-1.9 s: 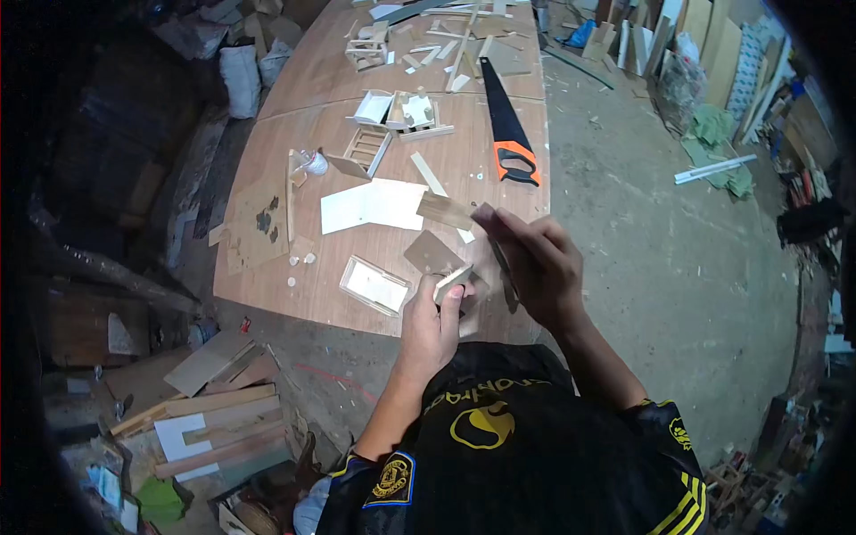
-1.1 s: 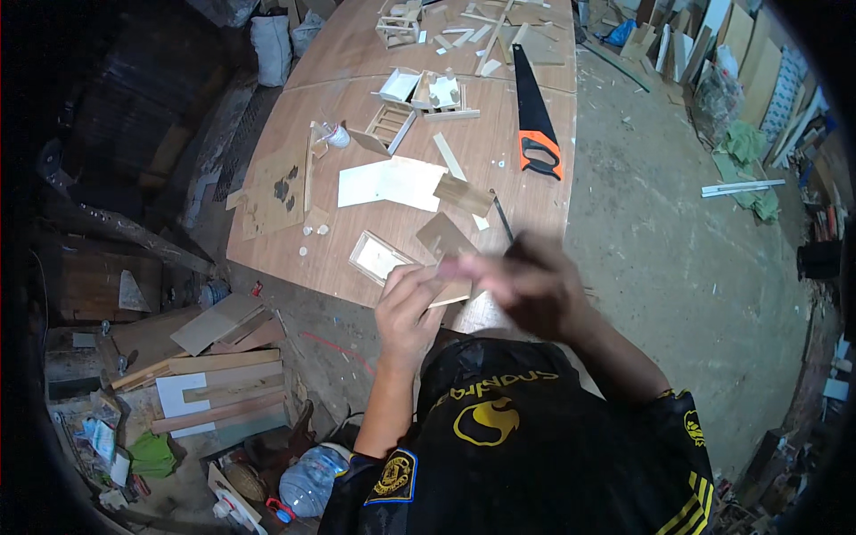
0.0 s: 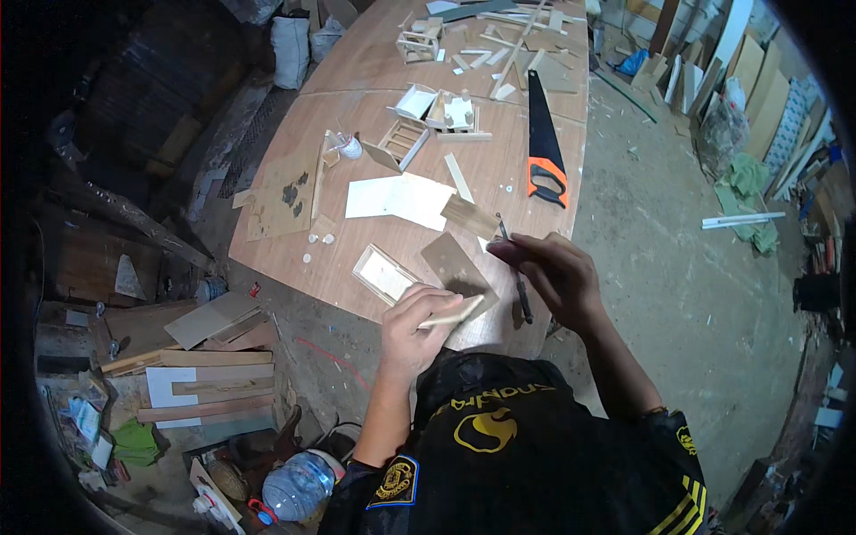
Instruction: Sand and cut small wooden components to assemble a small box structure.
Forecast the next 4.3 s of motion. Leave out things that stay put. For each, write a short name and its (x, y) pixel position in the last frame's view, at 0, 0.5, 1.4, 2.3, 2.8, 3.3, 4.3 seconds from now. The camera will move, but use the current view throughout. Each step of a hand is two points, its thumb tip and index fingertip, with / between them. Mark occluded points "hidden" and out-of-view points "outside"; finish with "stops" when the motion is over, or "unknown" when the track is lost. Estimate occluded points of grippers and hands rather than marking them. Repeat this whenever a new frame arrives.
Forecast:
small rectangular plywood piece: (452, 313) (496, 303) (505, 301) (402, 306) (396, 314) (384, 309) (353, 298)
dark red sandpaper: (503, 250) (491, 279) (495, 278) (398, 283) (395, 290) (382, 285) (399, 303)
left hand: (458, 313)/(455, 300) (489, 316)/(480, 311) outside/(454, 522) (140, 463)/(167, 478) (128, 437)/(136, 443) (187, 388)/(204, 397) (363, 306)/(369, 296)
right hand: (517, 271)/(501, 244) (498, 318)/(498, 298) (504, 306)/(504, 303) (399, 312)/(406, 298) (389, 321)/(397, 310) (380, 314)/(386, 307) (396, 323)/(411, 292)

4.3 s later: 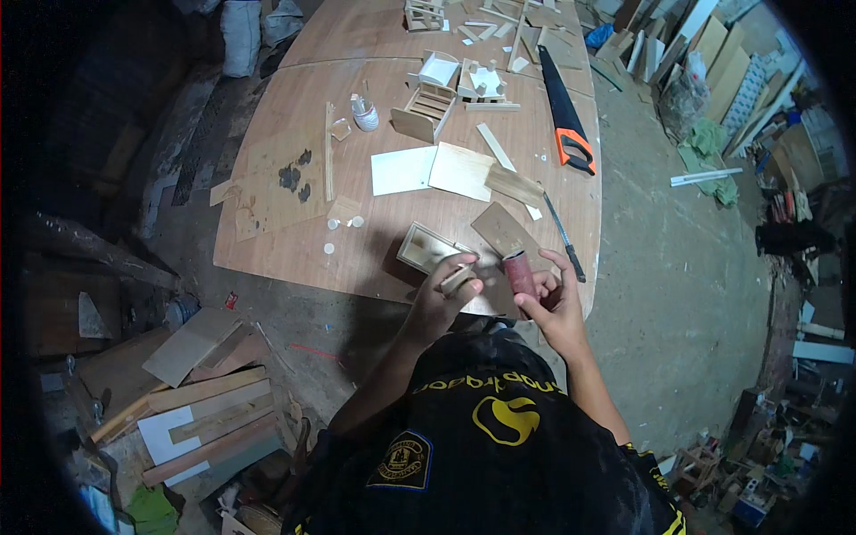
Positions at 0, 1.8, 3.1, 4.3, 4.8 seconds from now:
small rectangular plywood piece: (456, 280) (298, 357) (637, 347) (734, 235) (721, 171)
dark red sandpaper: (519, 276) (328, 344) (652, 361) (746, 249) (727, 163)
left hand: (475, 287)/(472, 275) (312, 353)/(308, 347) (649, 359)/(645, 351) (742, 245)/(738, 240) (730, 172)/(719, 162)
right hand: (519, 298)/(530, 262) (327, 241)/(324, 232) (653, 367)/(662, 356) (753, 255)/(752, 247) (731, 174)/(731, 163)

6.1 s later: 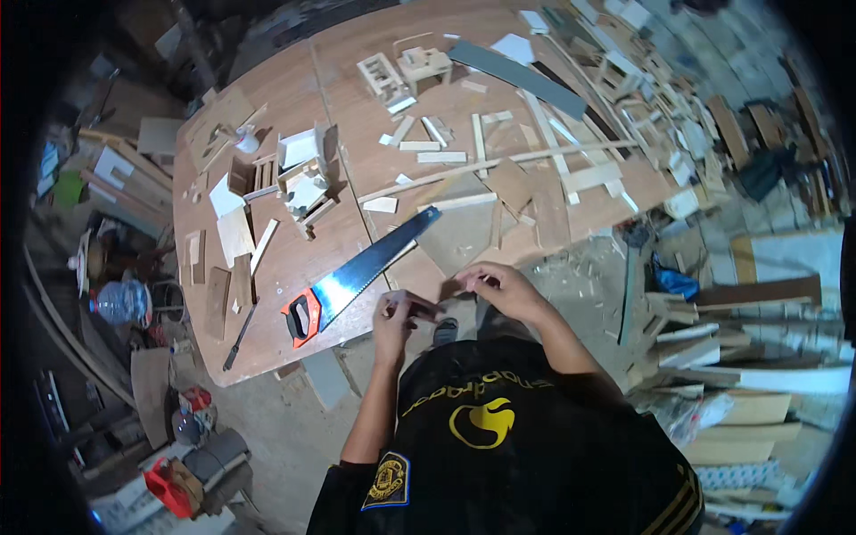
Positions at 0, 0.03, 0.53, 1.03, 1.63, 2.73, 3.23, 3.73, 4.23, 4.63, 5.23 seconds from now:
small rectangular plywood piece: (391, 309) (383, 308) (362, 322) (376, 284) (396, 233) (403, 260) (365, 366) (367, 517) outside outside outside
dark red sandpaper: (421, 308) (417, 307) (390, 303) (390, 247) (416, 209) (413, 232) (367, 341) (366, 507) (328, 527) outside outside
short pale wooden block: (441, 156) (441, 156) (433, 161) (416, 218) (429, 149) (417, 209) (360, 365) outside outside outside outside
left hand: (406, 296)/(406, 295) (398, 296)/(399, 295) (365, 301)/(362, 304) (385, 243)/(379, 251) (406, 207)/(402, 209) (407, 233)/(395, 232) (370, 342)/(357, 339) (358, 511)/(348, 499) outside outside outside
right hand: (470, 284)/(462, 280) (469, 273)/(462, 268) (446, 173)/(444, 160) (446, 247)/(430, 229) (450, 204)/(427, 175) (442, 219)/(407, 214) (387, 337)/(364, 329) (355, 501)/(366, 505) (327, 529)/(324, 522) outside outside

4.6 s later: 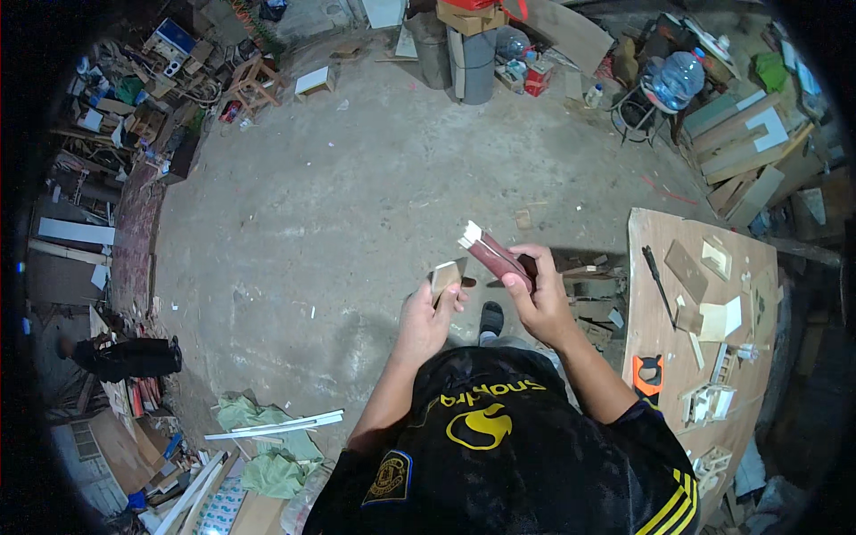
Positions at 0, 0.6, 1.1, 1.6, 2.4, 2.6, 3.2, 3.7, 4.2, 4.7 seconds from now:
small rectangular plywood piece: (445, 281) (381, 181) (389, 127) (451, 86) (610, 36) (625, 32) (677, 78) (726, 123) (753, 157) (765, 186)
dark red sandpaper: (500, 261) (383, 149) (388, 89) (466, 53) (647, 51) (659, 53) (699, 98) (740, 133) (773, 159) (788, 187)
short pale wooden block: (495, 255) (380, 147) (386, 87) (463, 52) (647, 49) (659, 52) (699, 97) (741, 132) (773, 158) (788, 188)
left hand: (453, 283)/(457, 281) (383, 176)/(388, 163) (381, 134)/(387, 125) (453, 86)/(462, 79) (605, 27)/(619, 43) (621, 22)/(634, 41) (677, 73)/(680, 77) (727, 124)/(727, 133) (755, 164)/(755, 169) (765, 188)/(766, 194)
right hand: (507, 278)/(513, 253) (395, 153)/(409, 143) (382, 106)/(398, 101) (474, 62)/(487, 63) (648, 52)/(652, 57) (659, 54)/(662, 60) (698, 96)/(701, 104) (739, 132)/(743, 141) (770, 154)/(772, 165) (784, 177)/(783, 185)

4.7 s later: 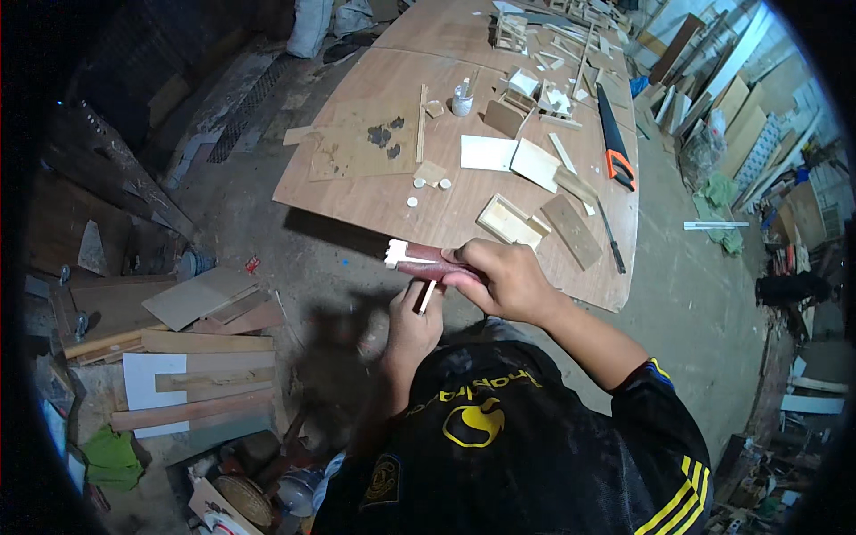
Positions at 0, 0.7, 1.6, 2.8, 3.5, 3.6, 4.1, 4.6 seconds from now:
small rectangular plywood piece: (425, 296) (432, 241) (516, 199) (479, 178) (461, 166) (468, 170) (477, 177) (458, 175)
dark red sandpaper: (431, 263) (473, 194) (547, 166) (500, 145) (488, 129) (492, 127) (485, 131) (474, 134)
short pale wooden block: (427, 262) (467, 193) (543, 163) (496, 143) (486, 128) (490, 127) (484, 129) (472, 132)
left hand: (432, 292)/(434, 279) (448, 244)/(455, 238) (532, 194)/(526, 204) (501, 180)/(501, 182) (487, 165)/(491, 173) (486, 167)/(491, 175) (488, 165)/(492, 178) (487, 177)/(477, 173)
right hand: (445, 292)/(465, 274) (484, 215)/(489, 182) (562, 186)/(560, 161) (521, 173)/(512, 142) (507, 152)/(502, 130) (507, 149)/(502, 129) (505, 152)/(497, 131) (494, 162)/(489, 134)

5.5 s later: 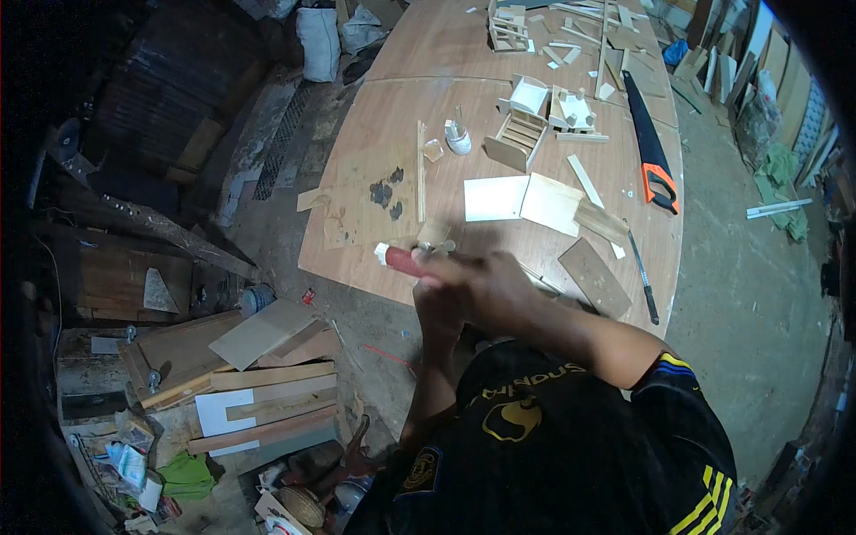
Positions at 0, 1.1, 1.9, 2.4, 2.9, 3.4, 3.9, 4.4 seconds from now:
small rectangular plywood piece: hidden (426, 267) (434, 280) (437, 285) (440, 277) (434, 273) (424, 271) hidden
dark red sandpaper: (407, 262) (431, 236) (427, 245) (421, 245) (419, 242) (417, 242) (415, 242) (408, 260)
short pale wooden block: (404, 261) (428, 235) (424, 245) (418, 244) (416, 240) (414, 241) (412, 240) (406, 259)
left hand: (453, 264)/(459, 270) (445, 259)/(452, 265) (454, 271)/(457, 276) (456, 273)/(459, 276) (453, 269)/(461, 274) (460, 252)/(450, 247) (440, 256)/(450, 262) (444, 254)/(446, 251)
right hand: (449, 286)/(428, 253) (462, 259)/(453, 232) (458, 270)/(451, 240) (452, 272)/(449, 244) (454, 275)/(441, 237) (448, 272)/(442, 245) (448, 272)/(445, 242) (450, 279)/(432, 249)

